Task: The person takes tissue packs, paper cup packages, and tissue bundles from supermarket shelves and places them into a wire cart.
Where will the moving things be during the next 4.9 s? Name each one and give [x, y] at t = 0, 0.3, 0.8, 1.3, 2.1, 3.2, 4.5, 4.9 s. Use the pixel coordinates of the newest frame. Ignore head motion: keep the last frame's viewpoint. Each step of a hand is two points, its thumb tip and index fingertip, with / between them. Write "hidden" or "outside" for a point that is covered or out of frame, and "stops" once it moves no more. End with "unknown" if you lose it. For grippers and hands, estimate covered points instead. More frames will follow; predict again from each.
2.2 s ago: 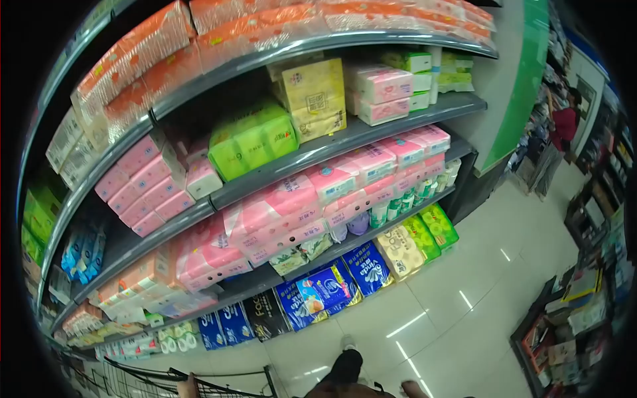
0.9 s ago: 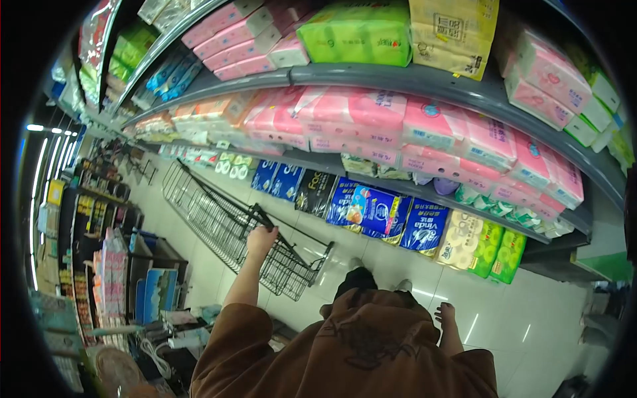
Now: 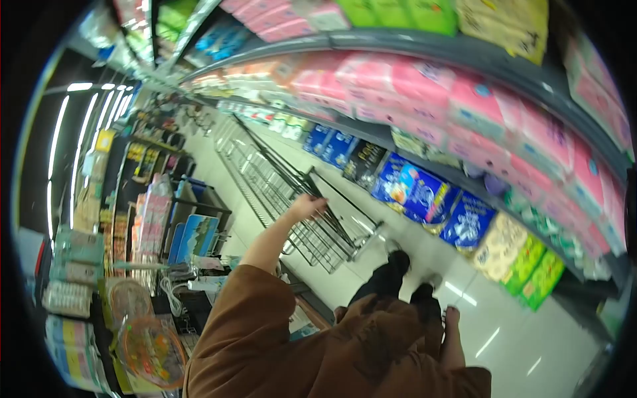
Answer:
black wire cart: [289, 199] [300, 201] [314, 197] [320, 201] [306, 218] [285, 253] [353, 287] [361, 262]
left hand: [327, 199]/[323, 209] [330, 188]/[326, 197] [333, 172]/[329, 191] [324, 166]/[330, 190] [321, 222]/[323, 228] [345, 269]/[327, 255] [402, 303]/[374, 286] [432, 262]/[400, 253]
right hand: [449, 306]/[445, 307] [449, 318]/[448, 315] [451, 321]/[451, 318] [448, 325]/[447, 323] [451, 315]/[451, 312] [440, 349]/[442, 345] [484, 366]/[484, 363] [493, 354]/[494, 349]

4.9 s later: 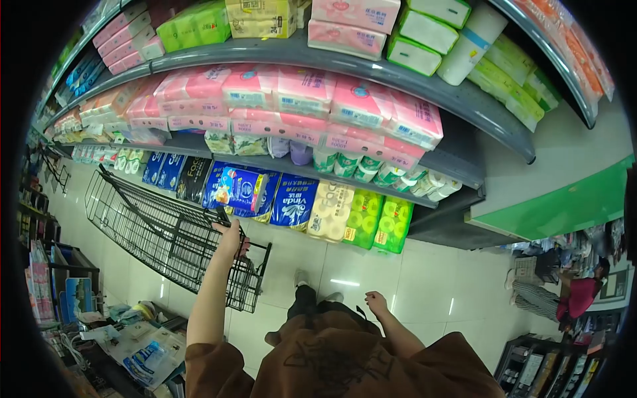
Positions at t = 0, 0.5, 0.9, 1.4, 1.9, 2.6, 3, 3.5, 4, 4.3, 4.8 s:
black wire cart: [181, 239] [192, 236] [204, 233] [207, 232] [209, 232] [203, 232] [193, 223] [194, 225] [197, 219] stops
left hand: [236, 220]/[213, 226] [271, 210]/[242, 220] [285, 187]/[258, 201] [302, 217]/[289, 222] [299, 206]/[289, 211] [296, 199]/[287, 203] [221, 216]/[208, 209] [209, 232]/[198, 242] [217, 227]/[198, 225] stops
right hand: [368, 297]/[367, 293] [390, 278]/[388, 278] [438, 155]/[439, 156] [428, 147]/[433, 147] [421, 153]/[420, 152] [329, 240]/[328, 228] [267, 196]/[281, 165] [254, 219]/[256, 195] [259, 220]/[259, 196] [261, 218]/[260, 200] [262, 223]/[263, 206]

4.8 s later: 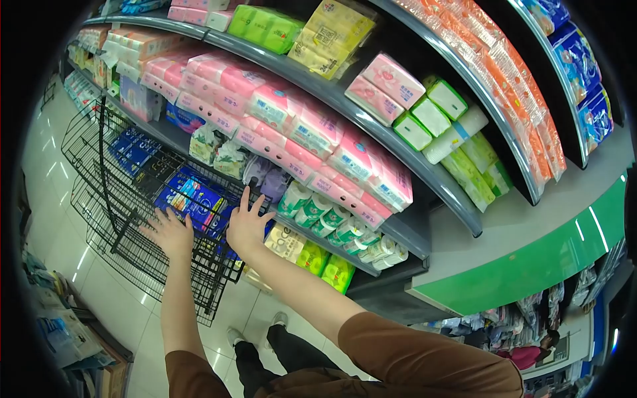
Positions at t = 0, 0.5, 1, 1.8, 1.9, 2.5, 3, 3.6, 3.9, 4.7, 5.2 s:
black wire cart: [151, 211] [154, 216] [154, 224] stops
green tissue pack: [479, 151] [479, 151] [479, 151] [479, 151] [484, 148] [490, 161] [459, 205] [317, 260] [179, 199] [149, 185] [149, 185]
green tissue pack: [462, 171] [462, 171] [462, 171] [462, 171] [462, 171] [462, 171] [462, 171] [462, 171] [462, 171] [462, 171] [467, 153]
left hand: [184, 217]/[164, 209] [185, 221]/[165, 212] [274, 294]/[273, 282] [262, 318]/[260, 318] [285, 301]/[284, 301] [389, 253]/[387, 248] [456, 225]/[436, 198] [323, 298]/[309, 286] [192, 226]/[191, 220] [327, 270]/[323, 249] [307, 299]/[305, 285]
right hand: [238, 229]/[243, 214] [238, 235]/[245, 223] [360, 360]/[361, 357] [485, 179]/[490, 169] [482, 168]/[485, 158] [488, 185]/[488, 184] [444, 248]/[443, 243] [380, 303]/[376, 299] [368, 347]/[365, 349] [475, 210]/[467, 211] [470, 157]/[462, 159]

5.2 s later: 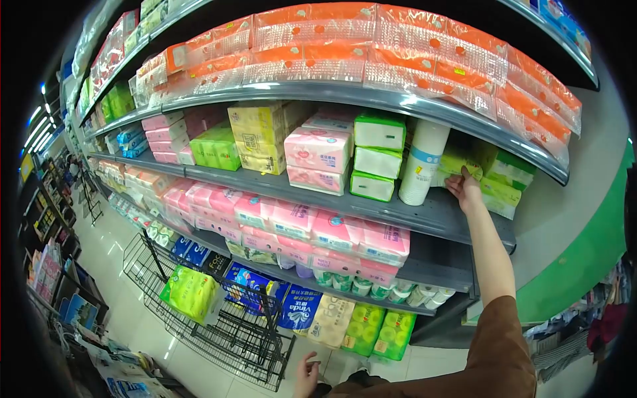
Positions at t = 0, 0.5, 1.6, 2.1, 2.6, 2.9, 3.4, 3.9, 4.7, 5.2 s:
green tissue pack: [189, 294] [189, 294] [189, 294] [189, 294] [189, 294] [189, 294] [189, 294] [189, 294] [189, 294] [163, 274]
green tissue pack: [458, 164] [458, 181] [444, 187] [449, 184] [475, 201] [356, 334] [235, 334] [230, 321] [223, 310] [193, 294]
left hand: [316, 366]/[314, 355] [320, 359]/[320, 349] [304, 366]/[305, 358] [307, 369]/[309, 361] [319, 362]/[321, 354] [299, 366]/[326, 362] [228, 364]/[235, 349] [260, 361]/[249, 356] [268, 355]/[255, 351] [267, 355]/[254, 352]
right hand: [464, 167]/[455, 175] [464, 193]/[453, 197] [453, 191]/[458, 189] [461, 204]/[467, 200] [542, 186]/[544, 182] [387, 346]/[384, 363] [252, 370]/[264, 376] [265, 340]/[263, 335] [246, 326]/[247, 318] [210, 307]/[212, 301]

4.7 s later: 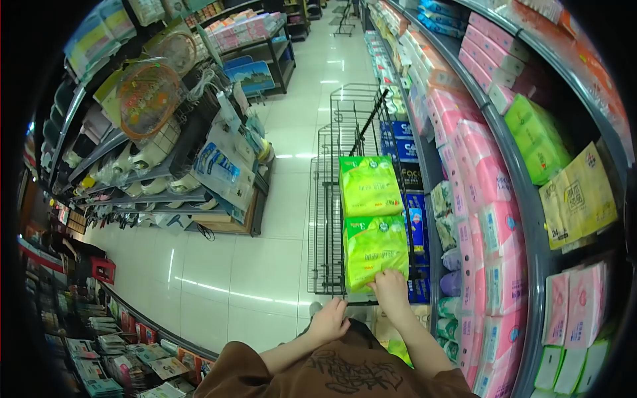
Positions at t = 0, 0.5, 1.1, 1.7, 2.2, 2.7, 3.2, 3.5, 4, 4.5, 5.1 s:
green tissue pack: [370, 185] [368, 148] [362, 115] stops
green tissue pack: [376, 252] [372, 203] [368, 159] stops
left hand: [348, 319]/[345, 305] [346, 320]/[345, 305] [347, 320]/[347, 305] [350, 341]/[366, 322] [355, 396]/[374, 391] outside outside outside outside outside outside
right hand: [371, 285]/[380, 282] [371, 234]/[379, 233] [350, 220]/[347, 214] outside/[387, 397] unknown

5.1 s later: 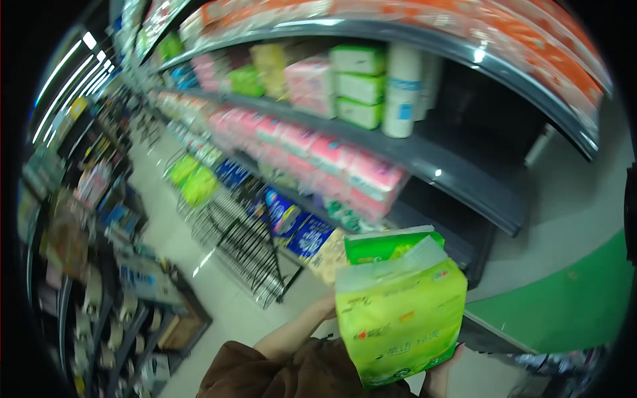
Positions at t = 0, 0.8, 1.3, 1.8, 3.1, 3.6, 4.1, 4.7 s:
black wire cart: [234, 229] [234, 229] [234, 229] [234, 229] [234, 229] [218, 221] [205, 222] [166, 209]
green tissue pack: [400, 318] [237, 343] [222, 209] [212, 202] stops
green tissue pack: [388, 246] [204, 354] [187, 342] [190, 289] [234, 214] stops
left hand: [356, 280]/[375, 275] [186, 373]/[201, 356] [166, 355]/[179, 340] [166, 294]/[180, 287] [213, 278]/[218, 282] [198, 291]/[201, 289] [184, 341]/[187, 344] [178, 286]/[182, 288]
right hand: [463, 344]/[440, 321] [243, 338]/[246, 326] [218, 207]/[238, 196] [206, 222]/[216, 211] [235, 226]/[247, 212] [229, 241]/[239, 229] [230, 241]/[241, 228] [172, 222]/[173, 216]

